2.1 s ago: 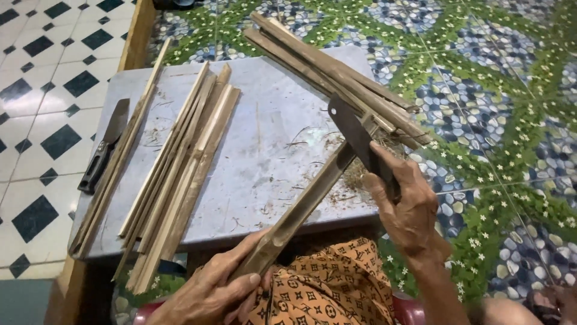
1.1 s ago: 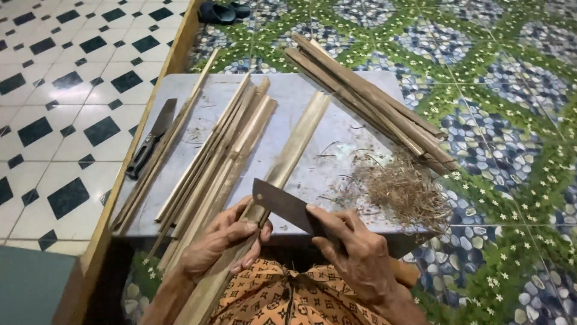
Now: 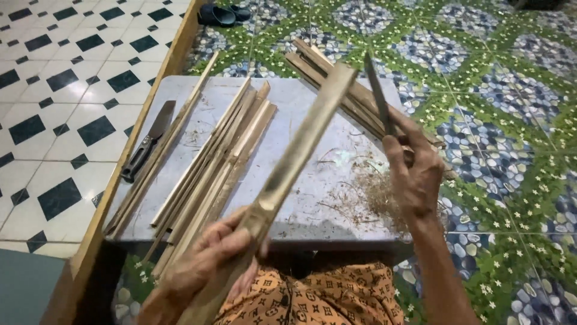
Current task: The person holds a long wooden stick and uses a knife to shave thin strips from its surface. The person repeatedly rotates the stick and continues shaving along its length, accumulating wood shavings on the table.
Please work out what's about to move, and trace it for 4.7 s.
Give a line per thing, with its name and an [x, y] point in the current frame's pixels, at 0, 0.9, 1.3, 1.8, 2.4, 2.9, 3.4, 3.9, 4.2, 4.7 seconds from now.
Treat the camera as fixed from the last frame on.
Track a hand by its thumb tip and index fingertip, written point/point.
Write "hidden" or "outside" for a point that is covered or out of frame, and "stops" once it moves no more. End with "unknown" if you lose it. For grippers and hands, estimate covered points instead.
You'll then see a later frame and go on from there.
split bamboo stick: [263, 209] [272, 214] [279, 216] [275, 217] [280, 227] [283, 226] [288, 222] [268, 210] [270, 216] [283, 223]
dark cleaver with wooden handle: [390, 131] [358, 158] [353, 174] [341, 179] [385, 145] [359, 173] [409, 145] [319, 210] [351, 179] [389, 151]
left hand: [245, 236]/[274, 209] [253, 237]/[273, 197] [263, 233]/[275, 198] [267, 236]/[277, 203] [268, 241]/[280, 213] [268, 246]/[277, 211] [270, 249]/[284, 219] [250, 229]/[265, 194] [255, 234]/[273, 196] [259, 244]/[281, 211]
right hand: [391, 133]/[395, 109] [358, 169]/[359, 143] [355, 182]/[355, 160] [341, 193]/[343, 163] [386, 162]/[391, 134] [360, 183]/[365, 161] [411, 151]/[411, 138] [324, 224]/[320, 199] [349, 190]/[351, 166] [392, 163]/[396, 142]

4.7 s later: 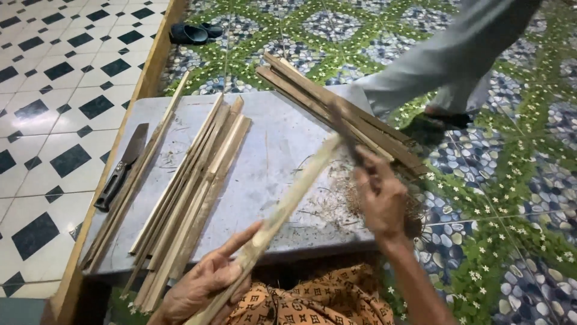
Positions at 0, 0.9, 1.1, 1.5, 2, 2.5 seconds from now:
split bamboo stick: [261, 239] [255, 248] [261, 255] [261, 252] [262, 252] [232, 225]
dark cleaver with wooden handle: [358, 158] [329, 198] [348, 187] [343, 196] [339, 197] [369, 208]
left hand: [237, 264]/[259, 226] [242, 267]/[254, 241] [245, 276]/[262, 251] [250, 270]/[261, 242] [248, 273]/[260, 244] [223, 246]/[227, 222]
right hand: [361, 169]/[362, 148] [328, 206]/[329, 182] [348, 195]/[347, 177] [341, 209]/[338, 185] [337, 206]/[343, 181] [381, 187]/[360, 194]

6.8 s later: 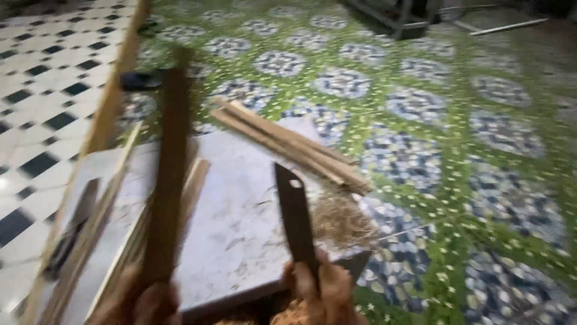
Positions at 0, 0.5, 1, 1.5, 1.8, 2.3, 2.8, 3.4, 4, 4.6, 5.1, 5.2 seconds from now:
split bamboo stick: [164, 230] [211, 264] [214, 261] [203, 302] [204, 302] [209, 292] [210, 291] [185, 294] [175, 289] [182, 293] [209, 307] [213, 310]
dark cleaver with wooden handle: [305, 253] [235, 288] [239, 286] [241, 288] [241, 285] [246, 276] [253, 268] [269, 276] [292, 262] [308, 245] [322, 241] [327, 238]
left hand: [164, 279]/[177, 282] [195, 306]/[206, 304] [199, 302]/[214, 293] [202, 305]/[216, 300] [201, 308]/[217, 293] [206, 305]/[213, 313] [204, 311]/[222, 304] [181, 311]/[191, 292] [168, 309]/[176, 287] [177, 313]/[186, 292] [206, 316]/[216, 318] [212, 320]/outside
right hand: [303, 271]/[297, 261] [248, 302]/[235, 269] [247, 301]/[237, 271] [251, 300]/[242, 269] [254, 296]/[245, 267] [254, 293]/[247, 262] [266, 280]/[258, 252] [286, 284]/[271, 265] [307, 270]/[291, 253] [318, 253]/[305, 236] [322, 237]/[311, 236] [327, 232]/[316, 231]

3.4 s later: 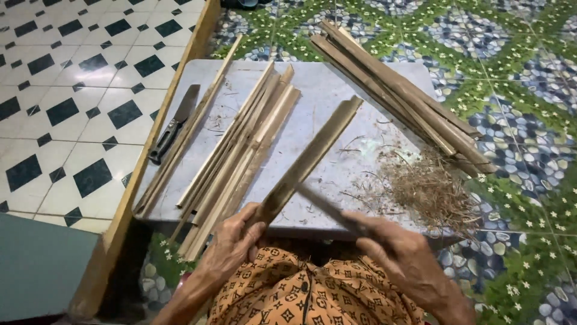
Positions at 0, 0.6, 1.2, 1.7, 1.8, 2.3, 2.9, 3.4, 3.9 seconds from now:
split bamboo stick: [266, 212] [259, 205] [264, 211] [288, 232] [292, 236] [302, 242] [299, 236] [296, 233] [298, 231]
dark cleaver with wooden handle: [352, 226] [378, 221] [403, 210] [424, 211] [432, 210] [429, 213] [375, 220] [356, 226] [333, 236]
left hand: [261, 226]/[271, 213] [251, 220]/[259, 203] [258, 226]/[267, 211] [286, 240]/[292, 245] [290, 245]/[293, 252] [298, 249]/[306, 255] [295, 242]/[302, 249] [291, 241]/[299, 247] [291, 241]/[300, 241]
right hand: [368, 240]/[355, 215] [394, 235]/[378, 212] [415, 222]/[402, 200] [427, 207]/[411, 201] [435, 204]/[418, 197] [429, 207]/[414, 207] [377, 222]/[362, 218] [353, 232]/[347, 242] [339, 237]/[328, 239]

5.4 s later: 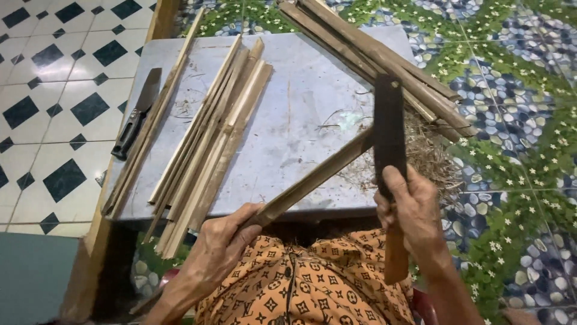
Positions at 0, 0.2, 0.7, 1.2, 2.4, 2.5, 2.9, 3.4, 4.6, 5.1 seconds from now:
split bamboo stick: [269, 214] [267, 207] [262, 200] [266, 202] [272, 216] [272, 214] [273, 210] [268, 205] [271, 198] [272, 219]
dark cleaver with wooden handle: [391, 172] [341, 191] [374, 178] [367, 177] [387, 173] [355, 186] [342, 202] [355, 187] [359, 183] [372, 178]
left hand: [256, 227]/[268, 208] [257, 222]/[265, 200] [242, 221]/[253, 185] [246, 222]/[254, 188] [272, 234]/[273, 217] [272, 231]/[275, 215] [270, 230]/[270, 212] [254, 220]/[253, 195] [236, 221]/[258, 191] [260, 246]/[260, 210]
right hand: [384, 175]/[374, 175] [342, 200]/[330, 198] [373, 181]/[361, 186] [370, 184]/[360, 183] [380, 178]/[370, 171] [356, 194]/[348, 193] [348, 199]/[335, 192] [362, 187]/[350, 188] [352, 187]/[340, 173] [372, 181]/[357, 170]

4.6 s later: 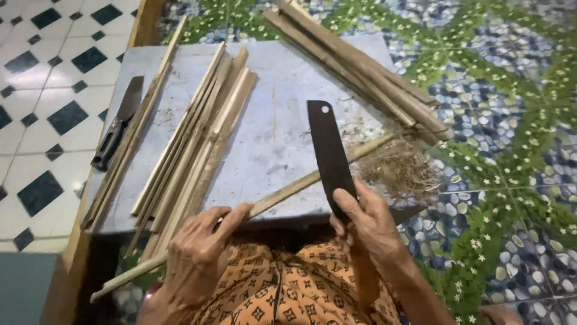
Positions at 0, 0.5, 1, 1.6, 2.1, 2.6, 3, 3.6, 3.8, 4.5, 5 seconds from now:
split bamboo stick: [257, 209] [258, 229] [250, 220] [251, 221] [248, 223] [247, 220] [249, 218] stops
dark cleaver with wooden handle: [342, 191] [354, 187] [329, 202] [338, 190] [308, 210] [323, 198] [307, 208] [309, 205] [324, 196] [316, 198] [341, 187]
left hand: [222, 233]/[243, 202] [246, 258]/[246, 221] [249, 246]/[244, 214] [250, 244]/[247, 215] [250, 243]/[247, 214] [252, 241]/[249, 211] [251, 240]/[250, 212] [257, 241]/[256, 214] [256, 242]/[253, 213] [254, 238]/[250, 211] [252, 236]/[245, 211]
right hand: [336, 196]/[324, 182] [354, 189]/[340, 179] [330, 206]/[322, 214] [332, 198]/[322, 197] [307, 215]/[296, 214] [317, 206]/[307, 198] [312, 210]/[306, 215] [312, 211]/[301, 210] [317, 205]/[305, 203] [312, 211]/[303, 195] [339, 192]/[331, 189]

